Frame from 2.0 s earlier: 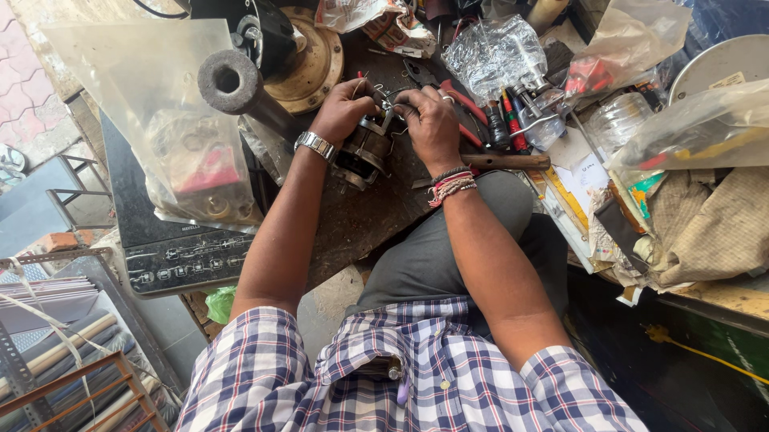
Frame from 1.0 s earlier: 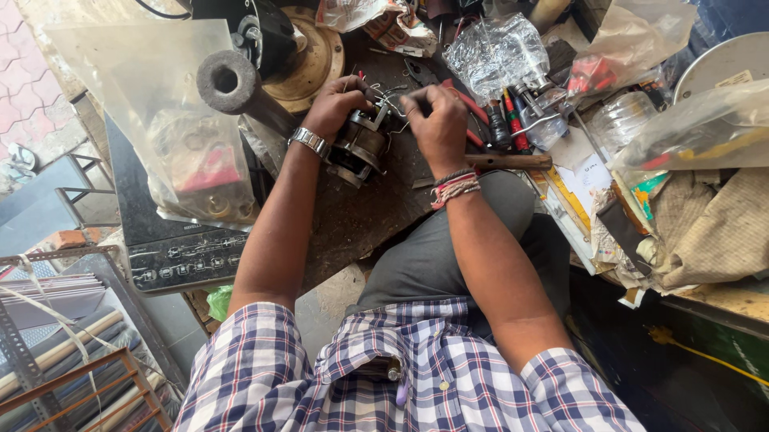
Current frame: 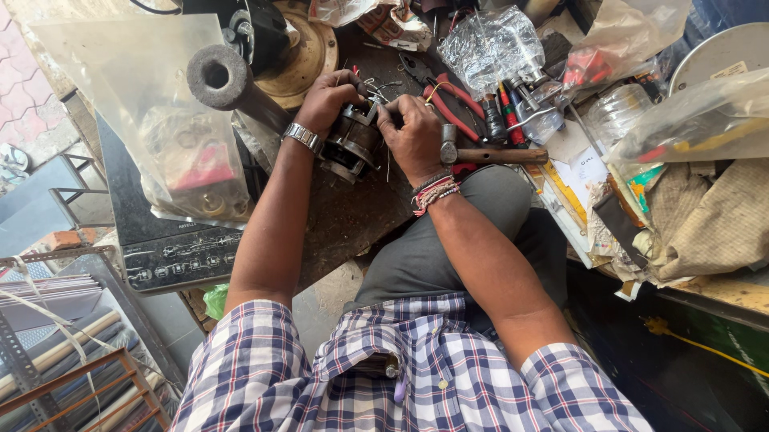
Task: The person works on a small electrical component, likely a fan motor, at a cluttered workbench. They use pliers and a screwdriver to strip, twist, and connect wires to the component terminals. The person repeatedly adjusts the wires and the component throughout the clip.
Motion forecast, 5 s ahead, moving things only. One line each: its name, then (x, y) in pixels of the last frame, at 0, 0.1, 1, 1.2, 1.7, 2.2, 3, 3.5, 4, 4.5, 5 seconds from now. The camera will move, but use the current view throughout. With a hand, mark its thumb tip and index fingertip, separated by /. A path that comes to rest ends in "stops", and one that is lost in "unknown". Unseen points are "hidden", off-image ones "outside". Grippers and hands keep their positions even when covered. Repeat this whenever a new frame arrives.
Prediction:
small electric motor with wire leads: (354, 139) (355, 139) (379, 147) (380, 151) (381, 148) (395, 149) (395, 150) (396, 150) (397, 149) (379, 148) (376, 146)
left hand: (358, 94)/(361, 92) (358, 95)/(361, 92) (398, 117)/(377, 81) (399, 122)/(380, 88) (411, 141)/(364, 87) (418, 144)/(372, 80) (419, 142)/(374, 83) (417, 143)/(376, 86) (418, 144)/(377, 89) (394, 126)/(382, 109) (391, 123)/(378, 105)
right hand: (378, 107)/(392, 114) (376, 112)/(389, 117) (420, 100)/(425, 97) (417, 100)/(423, 98) (418, 101)/(422, 98) (425, 128)/(428, 119) (424, 127)/(427, 118) (423, 126)/(426, 119) (422, 129)/(423, 121) (416, 114)/(407, 108) (408, 106)/(395, 103)

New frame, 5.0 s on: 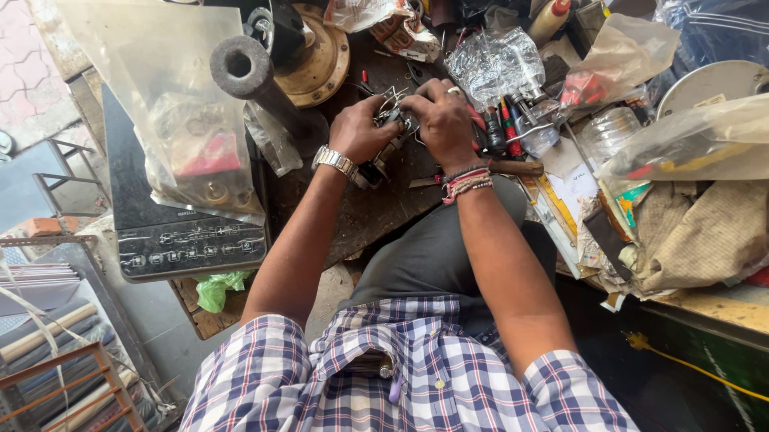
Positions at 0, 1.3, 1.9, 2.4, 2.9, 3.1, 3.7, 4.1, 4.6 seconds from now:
left hand: (399, 126)/(387, 108) (401, 127)/(388, 99) (389, 107)/(384, 95) (387, 106)/(382, 96) (398, 125)/(387, 101) (407, 129)/(395, 97) stops
right hand: (417, 111)/(405, 107) (417, 116)/(415, 101) (418, 112)/(418, 102) (406, 124)/(406, 116) (418, 105)/(416, 96) (421, 112)/(409, 105) (412, 121)/(412, 116) (410, 118)/(411, 114) (422, 103)/(426, 98)

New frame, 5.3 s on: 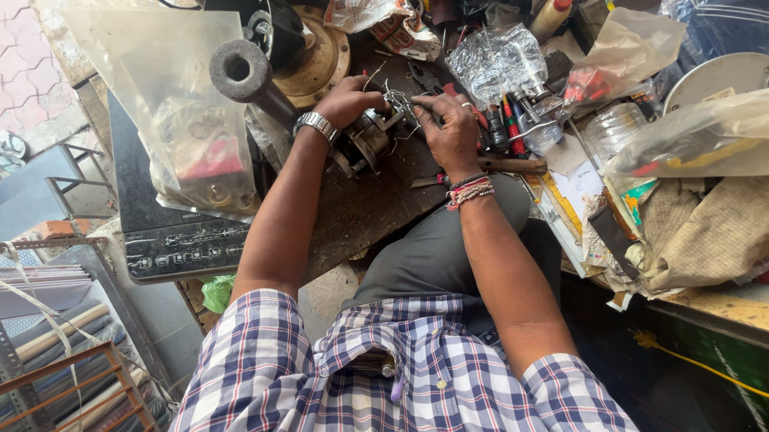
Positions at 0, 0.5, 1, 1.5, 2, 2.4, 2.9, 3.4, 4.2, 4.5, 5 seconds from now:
small electric motor with wire leads: (364, 139) (363, 139) (383, 152) (389, 151) (386, 152) (386, 152) (386, 155) (380, 147) (371, 143) stops
left hand: (385, 102)/(379, 97) (386, 104)/(380, 97) (401, 129)/(392, 94) (406, 135)/(405, 92) (405, 139)/(418, 100) (403, 140)/(416, 98) (403, 137)/(413, 99) (401, 119)/(396, 89) (392, 109)/(395, 100) stops
right hand: (415, 108)/(416, 99) (424, 98)/(425, 91) (424, 100)/(430, 91) (420, 104)/(429, 104) (420, 115)/(425, 112) (416, 113)/(427, 115) (422, 117)/(425, 111) (425, 119)/(427, 113) (426, 118)/(417, 111) (424, 116)/(416, 110) (409, 113)/(411, 107)

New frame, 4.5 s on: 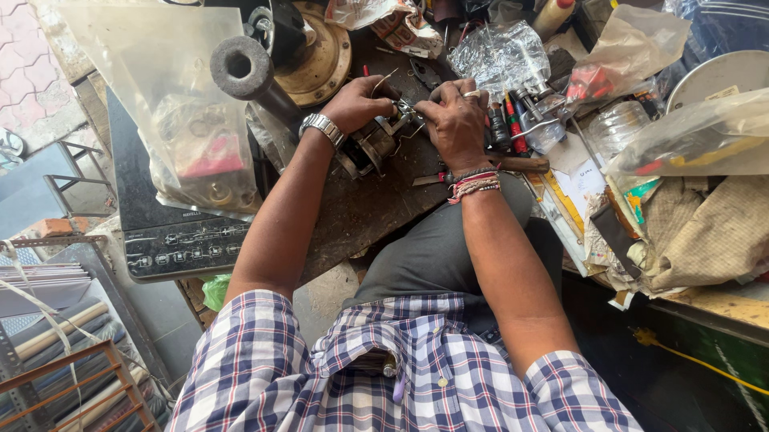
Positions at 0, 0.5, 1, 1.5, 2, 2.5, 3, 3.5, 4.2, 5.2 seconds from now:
left hand: (393, 108)/(395, 99) (393, 107)/(394, 99) (391, 106)/(395, 96) (392, 107)/(396, 98) (404, 125)/(398, 95) stops
right hand: (424, 114)/(415, 108) (409, 111)/(411, 105) (415, 106)/(417, 100) (416, 109)/(418, 104) (426, 118)/(430, 111) (425, 126)/(428, 118) (420, 129)/(412, 118) (424, 127)/(422, 116) (418, 123)/(414, 116) (407, 142)/(408, 130)

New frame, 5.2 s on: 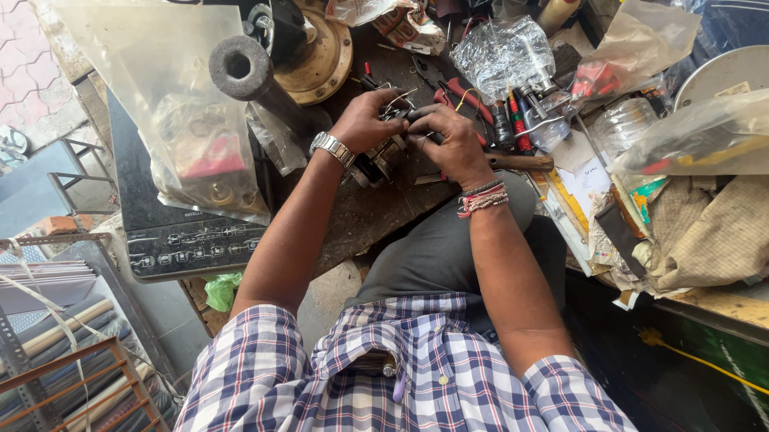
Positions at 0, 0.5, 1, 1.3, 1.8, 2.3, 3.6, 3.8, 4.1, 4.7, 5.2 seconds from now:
right hand: (411, 140)/(412, 129) (406, 157)/(403, 139) (405, 136)/(411, 128) (413, 121)/(414, 115) (418, 127)/(421, 122) (413, 134)/(414, 127) (408, 123)/(413, 115) (407, 121)/(412, 114) (408, 120)/(412, 114) (412, 118)/(414, 113) (412, 114)/(418, 111)

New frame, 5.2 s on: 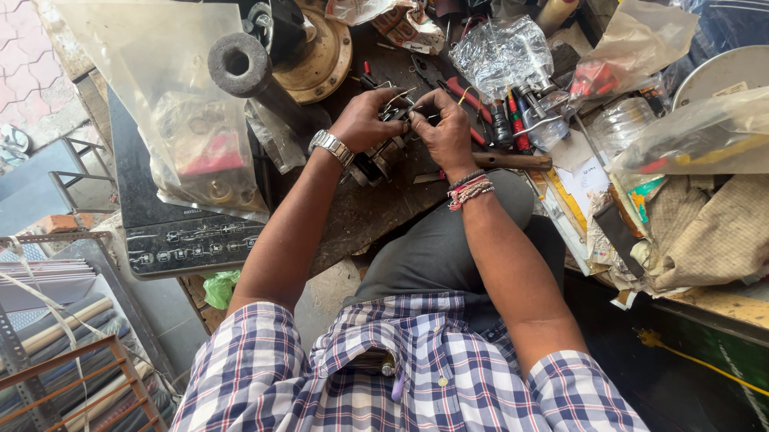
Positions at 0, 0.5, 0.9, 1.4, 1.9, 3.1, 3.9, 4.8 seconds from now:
right hand: (412, 113)/(418, 111) (422, 126)/(421, 111) (417, 117)/(420, 107) (417, 116)/(420, 109) (420, 124)/(411, 117) (411, 116)/(425, 114) (419, 121)/(409, 117) (410, 119)/(417, 117)

